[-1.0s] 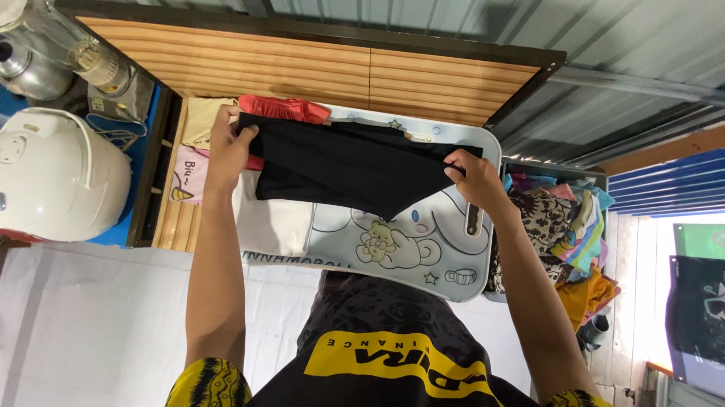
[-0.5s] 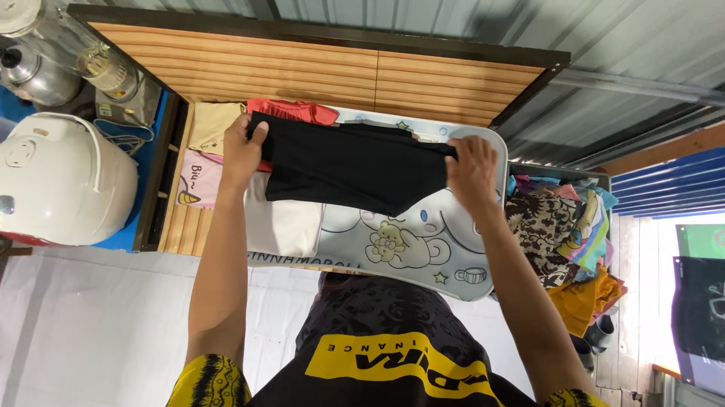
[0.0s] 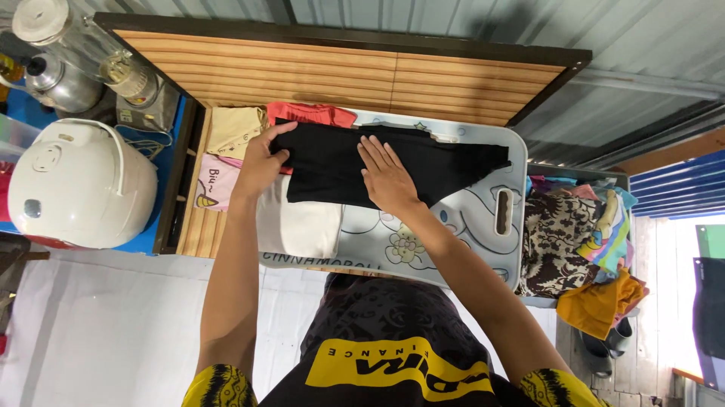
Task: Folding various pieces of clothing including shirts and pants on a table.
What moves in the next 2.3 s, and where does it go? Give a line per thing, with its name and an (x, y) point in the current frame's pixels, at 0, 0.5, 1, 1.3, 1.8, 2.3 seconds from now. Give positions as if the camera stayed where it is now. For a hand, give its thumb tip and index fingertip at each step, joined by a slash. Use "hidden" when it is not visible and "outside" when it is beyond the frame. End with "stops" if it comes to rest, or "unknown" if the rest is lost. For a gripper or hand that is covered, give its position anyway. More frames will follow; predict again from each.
black pants: (383, 167) (386, 171) (394, 168) (398, 164) (401, 160) (395, 157)
left hand: (288, 153)/(297, 128) (290, 161)/(299, 125) (298, 163)/(310, 121) (329, 145)/(333, 110) (438, 160)/(444, 126) (438, 160)/(434, 136)
right hand: (364, 170)/(360, 144) (350, 166)/(352, 143) (336, 177)/(352, 137) (392, 170)/(393, 152) (457, 175)/(463, 147) (473, 160)/(487, 133)

